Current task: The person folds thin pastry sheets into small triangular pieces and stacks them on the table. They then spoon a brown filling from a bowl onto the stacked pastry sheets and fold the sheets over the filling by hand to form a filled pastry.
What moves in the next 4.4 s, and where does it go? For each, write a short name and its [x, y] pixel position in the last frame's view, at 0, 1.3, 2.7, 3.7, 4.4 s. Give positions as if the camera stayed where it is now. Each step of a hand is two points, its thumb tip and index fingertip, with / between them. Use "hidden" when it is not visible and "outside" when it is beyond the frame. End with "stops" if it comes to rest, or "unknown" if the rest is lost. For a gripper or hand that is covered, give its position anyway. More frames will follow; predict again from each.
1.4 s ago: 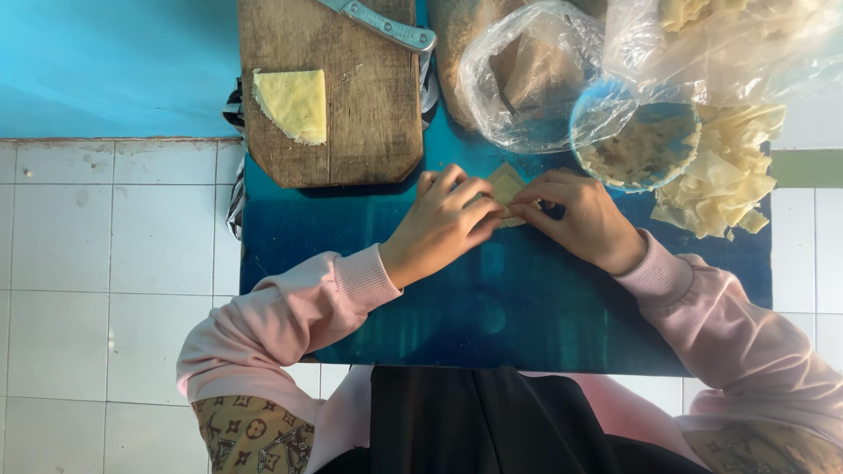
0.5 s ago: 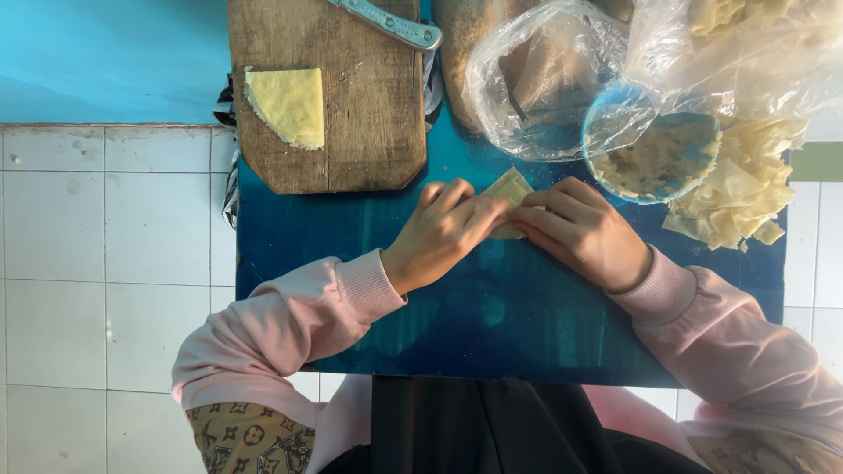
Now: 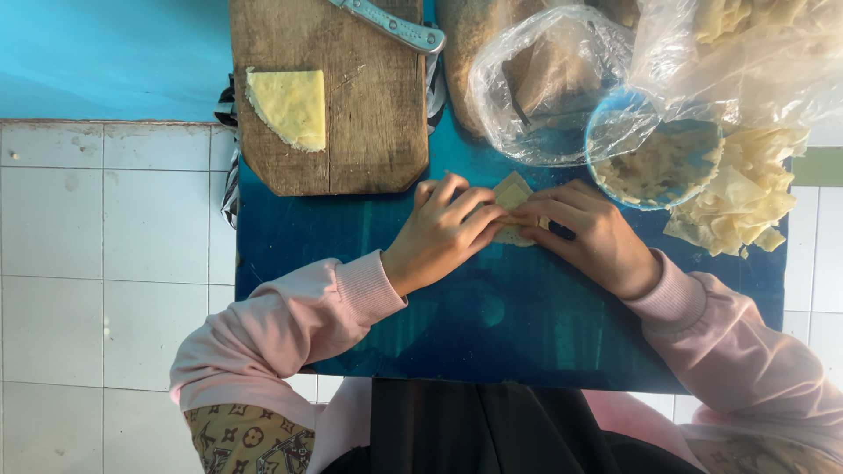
thin pastry wrapper: [514, 217] [541, 204] [643, 182] hidden hidden
left hand: [497, 227]/[500, 211] [529, 219]/[534, 198] [551, 225]/[562, 217] [552, 225]/[570, 215] [561, 225]/[572, 216]
right hand: [525, 237]/[515, 210] [560, 215]/[548, 197] [660, 196]/[667, 188] [798, 73]/[804, 70] [684, 210]/[690, 196]

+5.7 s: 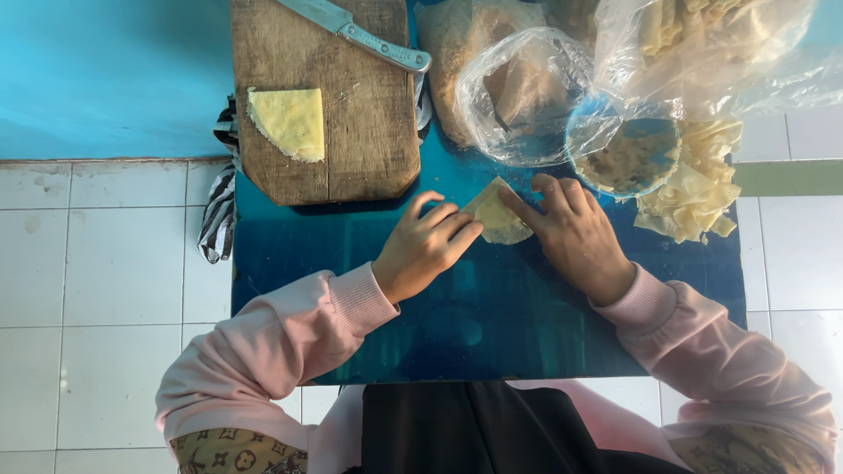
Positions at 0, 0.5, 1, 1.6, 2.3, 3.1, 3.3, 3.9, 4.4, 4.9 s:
thin pastry wrapper: [499, 215] [492, 216] [487, 216] [493, 218] [504, 225] [493, 213] [492, 210] [469, 216] [476, 223] [477, 203]
small metal spoon: [501, 121] [501, 121] [499, 115] [498, 107] [525, 130] [500, 216] [497, 214] [514, 213] [484, 114] [467, 104]
left hand: [464, 235]/[475, 226] [454, 240]/[465, 231] [449, 237]/[460, 229] [456, 238]/[469, 229] [472, 245]/[477, 241] [473, 225]/[464, 220] [471, 222]/[463, 219] [447, 231]/[440, 216] [455, 236]/[455, 210] [463, 220]/[469, 196]
right hand: [540, 217]/[503, 188] [544, 206]/[526, 191] [509, 125]/[497, 97] [516, 120]/[512, 110] [563, 156]/[553, 142] [545, 237]/[535, 222] [542, 236]/[531, 220] [538, 231]/[522, 214] [505, 152]/[493, 126] [505, 225]/[511, 208]

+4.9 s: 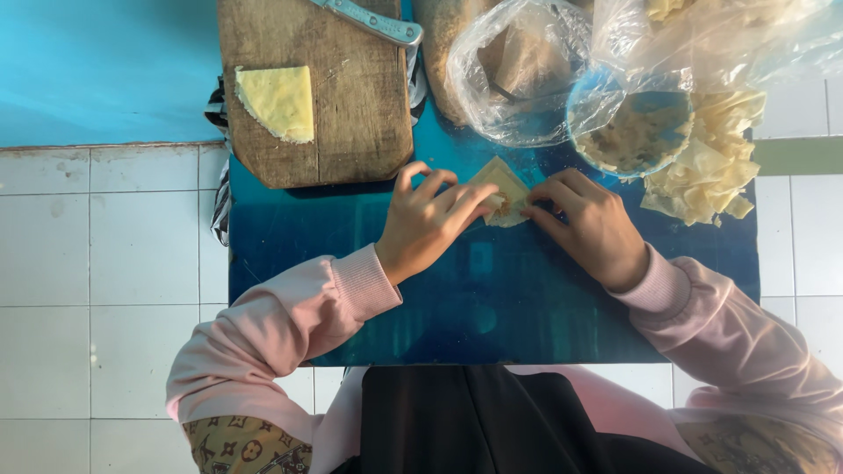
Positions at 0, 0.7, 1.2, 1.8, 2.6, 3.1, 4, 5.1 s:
thin pastry wrapper: [501, 192] [483, 185] [482, 188] [479, 190] [472, 191] [475, 193] [474, 201] [492, 187]
left hand: [486, 210]/[493, 186] [459, 213]/[476, 197] [466, 221]/[479, 202] [455, 223]/[475, 206] [463, 222]/[469, 210] [456, 216]/[461, 204] [463, 217]/[458, 211] [479, 203]/[475, 191]
right hand: [527, 214]/[534, 197] [508, 209]/[507, 194] [500, 217]/[494, 200] [510, 222]/[492, 200] [495, 215]/[493, 201] [498, 217]/[492, 206] [497, 215]/[493, 207] [508, 214]/[507, 193]

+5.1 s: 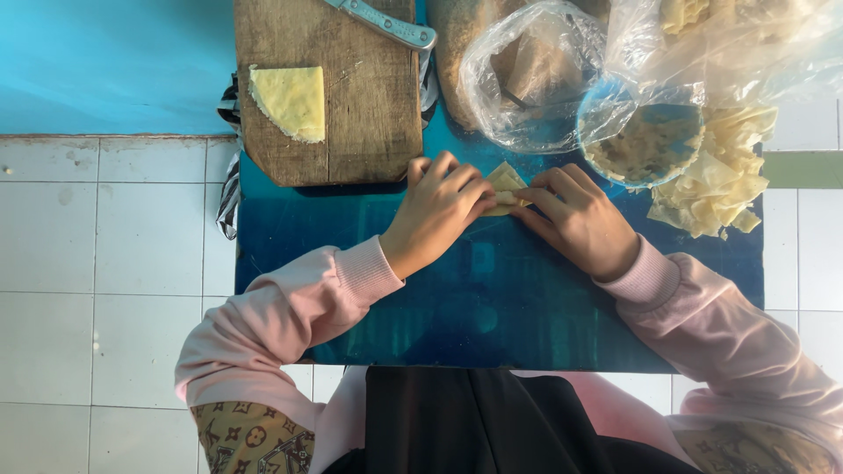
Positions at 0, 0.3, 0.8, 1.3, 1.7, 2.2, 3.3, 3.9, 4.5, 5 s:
thin pastry wrapper: [504, 190] [504, 188] [498, 185] [493, 183] [494, 182] [491, 180] [497, 167] [491, 166] [499, 169] [507, 173]
left hand: [491, 204]/[487, 193] [492, 195]/[485, 190] [485, 196]/[479, 190] [490, 208]/[484, 188] [491, 190]/[476, 182] [494, 186]/[481, 175] [493, 175]/[486, 165] [492, 181]/[488, 152] [462, 212]/[459, 202] [456, 210]/[453, 204]
right hand: [519, 216]/[518, 195] [518, 208]/[527, 193] [513, 209]/[503, 191] [505, 205]/[501, 188] [510, 193]/[505, 181] [506, 187]/[501, 174] [517, 186]/[502, 165] [512, 182]/[501, 157] [506, 170]/[510, 147] [520, 195]/[526, 174]

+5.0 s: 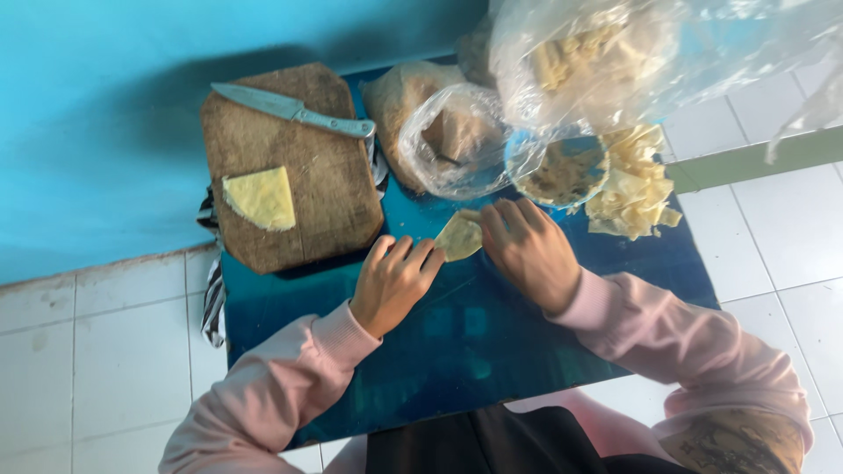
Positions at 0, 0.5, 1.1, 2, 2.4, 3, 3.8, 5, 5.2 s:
thin pastry wrapper: [458, 238] [458, 238] [458, 238] [477, 232] [473, 233] [478, 231] [469, 236] [462, 236] [460, 236]
left hand: [435, 259]/[431, 254] [430, 254]/[430, 246] [432, 251]/[436, 239] [448, 249]/[458, 237] [441, 254]/[454, 239] [447, 252]/[455, 243] [444, 258]/[451, 248] [440, 258]/[444, 247] [438, 256]/[442, 244]
right hand: [487, 232]/[486, 213] [561, 39]/[574, 41] [586, 212]/[580, 183] [584, 209]/[590, 190] [587, 203]/[586, 190] [587, 207]/[585, 191] [518, 252]/[488, 230] [492, 232]/[469, 227] [493, 230]/[470, 204]

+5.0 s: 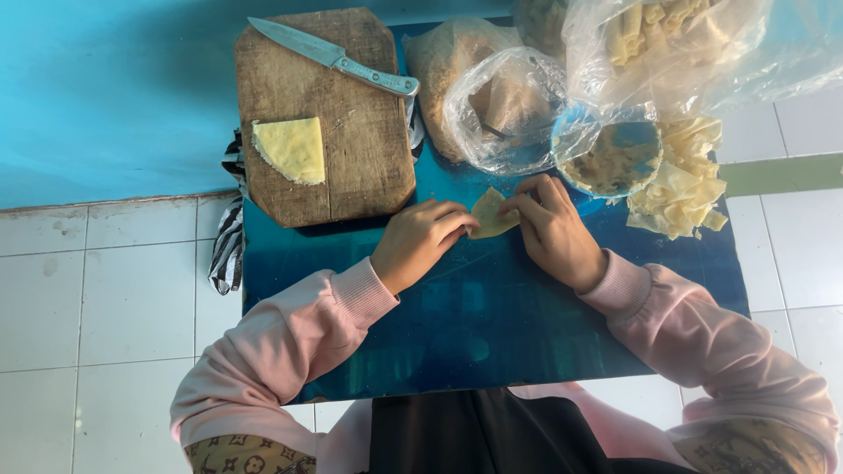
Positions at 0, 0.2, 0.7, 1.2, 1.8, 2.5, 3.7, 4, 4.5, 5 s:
small metal spoon: [493, 132] [493, 132] hidden hidden [501, 121] [499, 209] [500, 207] [522, 163] [493, 137] [493, 137]
right hand: [522, 215]/[500, 207] [526, 213]/[506, 184] [497, 139]/[484, 95] [493, 139]/[491, 130] [527, 133]/[520, 125] [527, 216]/[519, 203] [527, 212]/[523, 199] [543, 178]/[538, 168] [515, 185]/[510, 168] [526, 229]/[517, 216]

